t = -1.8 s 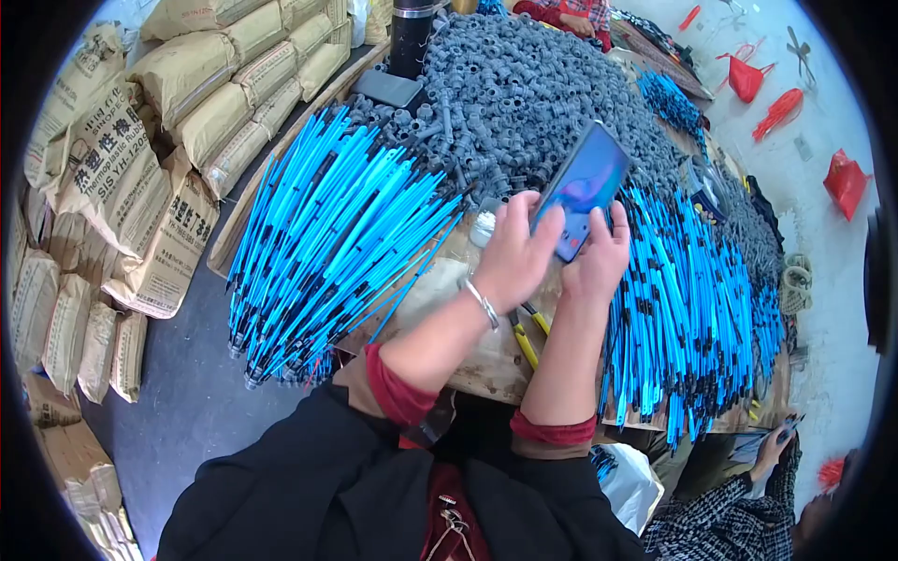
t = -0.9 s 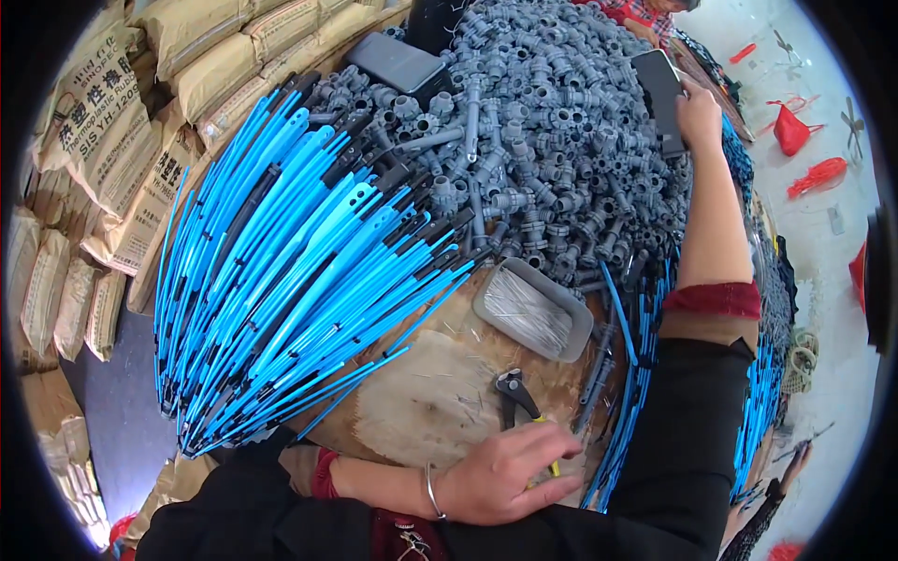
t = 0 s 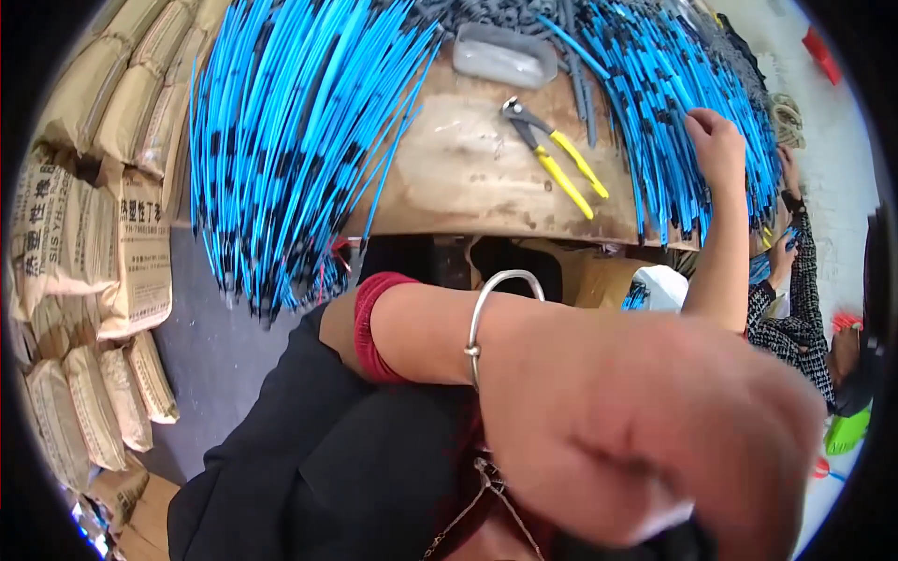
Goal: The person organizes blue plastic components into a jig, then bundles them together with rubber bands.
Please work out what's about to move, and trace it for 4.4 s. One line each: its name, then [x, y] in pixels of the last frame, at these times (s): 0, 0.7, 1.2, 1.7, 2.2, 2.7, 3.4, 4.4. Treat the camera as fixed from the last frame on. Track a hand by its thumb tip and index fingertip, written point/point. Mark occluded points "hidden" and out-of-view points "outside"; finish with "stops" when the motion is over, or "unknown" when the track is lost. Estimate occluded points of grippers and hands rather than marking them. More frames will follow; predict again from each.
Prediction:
bunch of blue plastic ribs with black tips: hidden hidden hidden [710, 37] [588, 135] [568, 181] [540, 184] [559, 180]
left hand: [680, 428]/[726, 449] [583, 256]/[589, 193] [594, 210]/[597, 175] [590, 176]/[591, 153] [569, 92]/[590, 103] [573, 149]/[581, 143] [534, 157]/[552, 153] [554, 144]/[572, 141]
right hand: [681, 118]/[686, 115] [656, 104]/[673, 108] [673, 102]/[681, 100] [714, 70]/[720, 61] [634, 166]/[636, 142] [669, 62]/[672, 54] [716, 45]/[721, 35] [631, 181]/[625, 182]

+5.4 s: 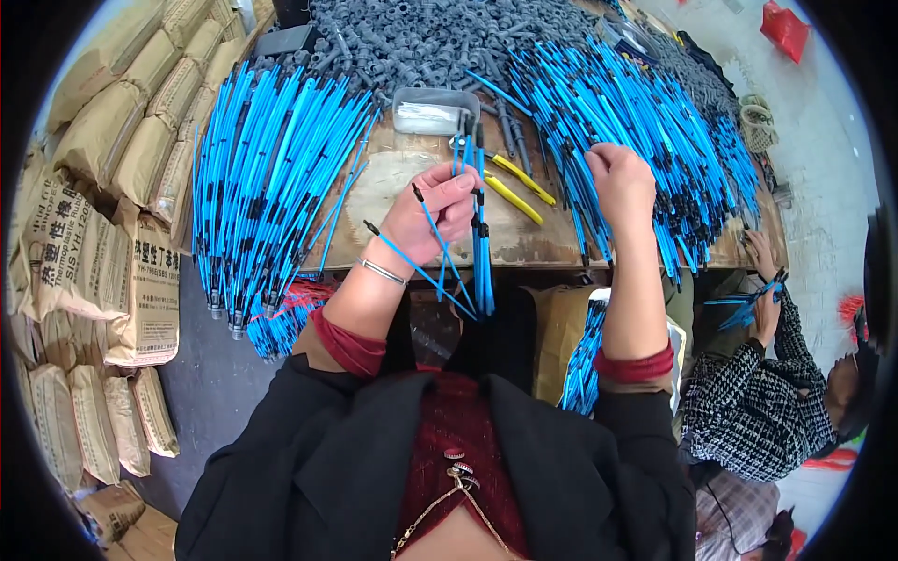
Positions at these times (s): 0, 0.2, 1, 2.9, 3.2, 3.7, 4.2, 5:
bunch of blue plastic ribs with black tips: [474, 217] [473, 214] [471, 218] [463, 217] [466, 218] [456, 221] [447, 219] [455, 203]
left hand: [453, 183]/[464, 183] [463, 182]/[477, 181] [464, 169]/[478, 162] [462, 167]/[471, 158] [479, 170]/[483, 157] [440, 191]/[456, 183] [436, 163]/[449, 160] [440, 169]/[453, 161]
right hand: [585, 155]/[594, 149] [570, 152]/[584, 147] [528, 218]/[534, 227] [527, 235]/[529, 225] [525, 217]/[530, 210] [591, 148]/[603, 143] [620, 158]/[607, 153] [575, 106]/[585, 98]

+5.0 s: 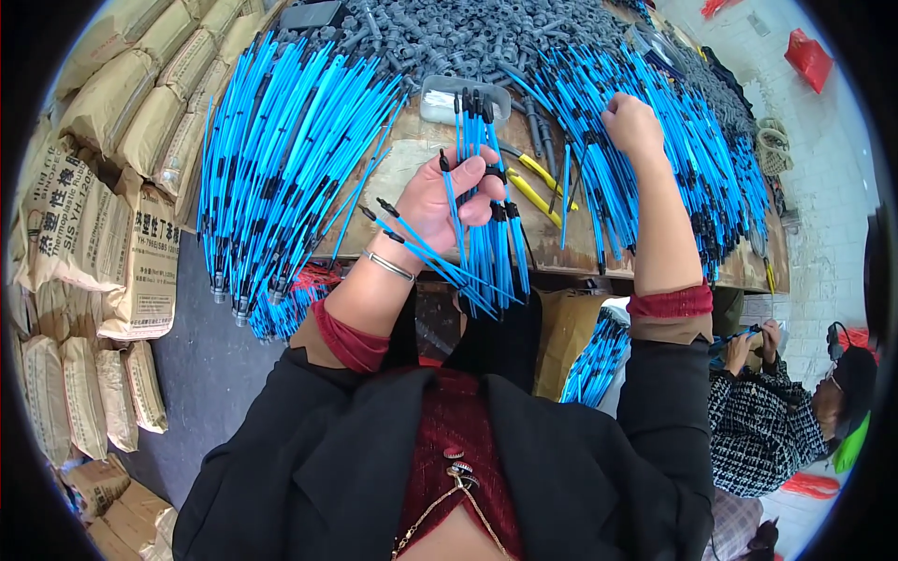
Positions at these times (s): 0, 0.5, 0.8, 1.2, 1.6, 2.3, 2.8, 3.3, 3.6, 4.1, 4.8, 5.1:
bunch of blue plastic ribs with black tips: [484, 203] [478, 214] [473, 215] [489, 212] [492, 204] [484, 218] [494, 219] [469, 302] [448, 258] [437, 329] [428, 256] [432, 266]
left hand: [473, 166]/[486, 159] [466, 162]/[476, 156] [456, 158]/[465, 155] [481, 172]/[498, 162] [480, 166]/[494, 157] [483, 157]/[493, 141] [491, 168]/[503, 159] [498, 314]/[502, 300] [479, 267]/[480, 250] [454, 306]/[464, 295] [441, 252]/[451, 243] [445, 262]/[455, 250]
right hand: [604, 114]/[613, 107] [611, 113]/[623, 112] [566, 187]/[567, 194] [531, 228]/[544, 229] [609, 123]/[620, 126] [729, 148]/[736, 138] [551, 235]/[550, 226] [586, 175]/[580, 156] [607, 174]/[599, 159] [422, 290]/[401, 255] [469, 94]/[470, 91] [475, 100]/[473, 105]

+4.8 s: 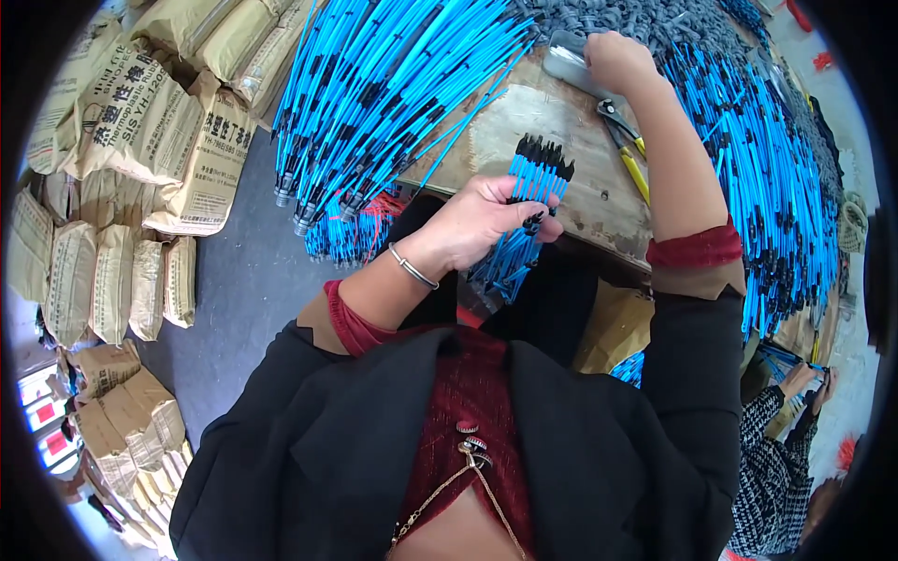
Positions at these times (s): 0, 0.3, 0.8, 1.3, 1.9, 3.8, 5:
bunch of blue plastic ribs with black tips: [526, 210] [527, 221] [534, 242] [529, 236] [528, 220] [534, 205] [537, 201]
thin metal wire: hidden [610, 38] hidden hidden hidden [594, 193] [600, 184]
left hand: [541, 210]/[553, 204] [542, 221]/[556, 212] [555, 246]/[569, 237] [549, 237]/[565, 225] [545, 224]/[559, 211] [550, 220]/[566, 205] [552, 221]/[566, 202]
right hand: [595, 61]/[596, 58] [612, 65]/[607, 71] [548, 218]/[561, 188] [547, 205]/[565, 178] [632, 195]/[631, 175] [622, 221]/[616, 201] [639, 216]/[620, 186]

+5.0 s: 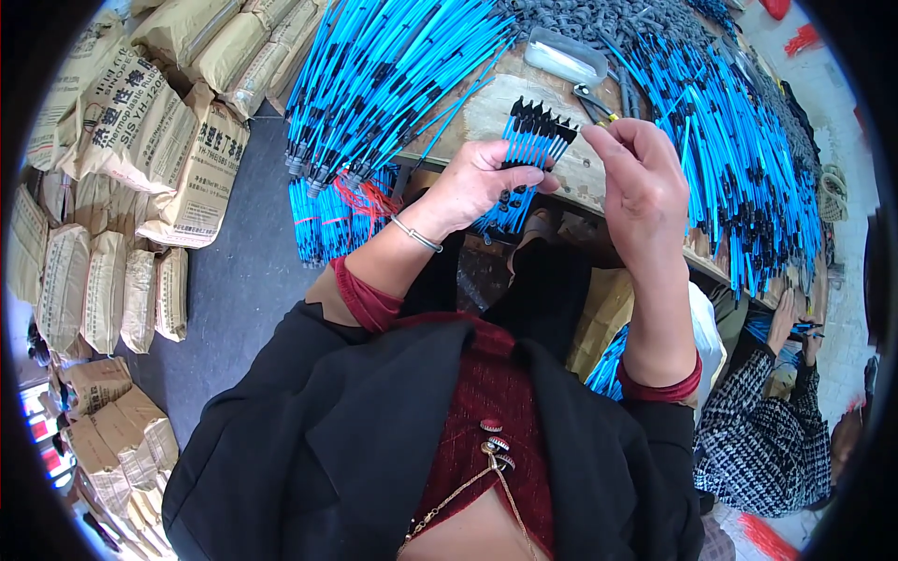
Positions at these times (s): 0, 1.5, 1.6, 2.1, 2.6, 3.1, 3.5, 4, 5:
bunch of blue plastic ribs with black tips: [526, 161] hidden [525, 158] [526, 157] [525, 155] [530, 156] [528, 159] [526, 159] [521, 181]
thin metal wire: [578, 130] [572, 123] [572, 123] [570, 122] [570, 120] hidden hidden hidden [555, 188]
right hand: [614, 156]/[594, 128] [597, 134]/[586, 118] [595, 135]/[583, 118] [588, 133]/[579, 115] [592, 135]/[581, 115] [590, 129]/[579, 114] [590, 129]/[577, 109] [582, 131]/[567, 112] [570, 56]/[568, 52]

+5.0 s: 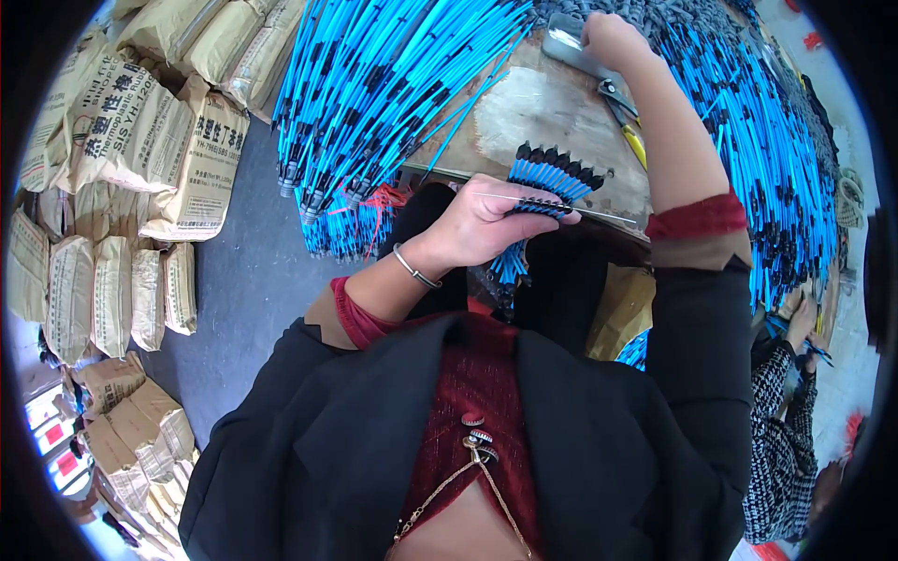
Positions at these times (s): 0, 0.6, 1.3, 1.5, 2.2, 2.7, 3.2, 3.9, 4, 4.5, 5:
bunch of blue plastic ribs with black tips: [540, 201] [547, 209] [552, 199] [552, 199] [558, 204] [552, 200] [548, 204] [544, 201] [541, 201] [539, 202] [546, 207]
thin metal wire: [578, 210] [585, 215] [593, 203] [593, 203] [594, 211] [570, 199] [554, 188] [552, 193] [549, 192] [537, 187] [539, 192]
thin metal wire: hidden hidden [634, 199] [636, 199] [634, 203] [618, 190] [607, 178] hidden hidden hidden hidden
left hand: [550, 226]/[567, 214] [546, 232]/[565, 224] [559, 226]/[574, 217] [559, 227]/[575, 217] [566, 235]/[587, 215] [564, 232]/[582, 219] [559, 226]/[576, 216] stops
right hand: [591, 43]/[589, 38] [651, 107]/[643, 101] [659, 235]/[655, 210] [662, 234]/[658, 210] [656, 227]/[649, 206] [641, 206]/[634, 187] [619, 202]/[616, 172] [610, 199]/[583, 160] [605, 200]/[579, 162] [599, 207]/[595, 171] [608, 207]/[606, 173]

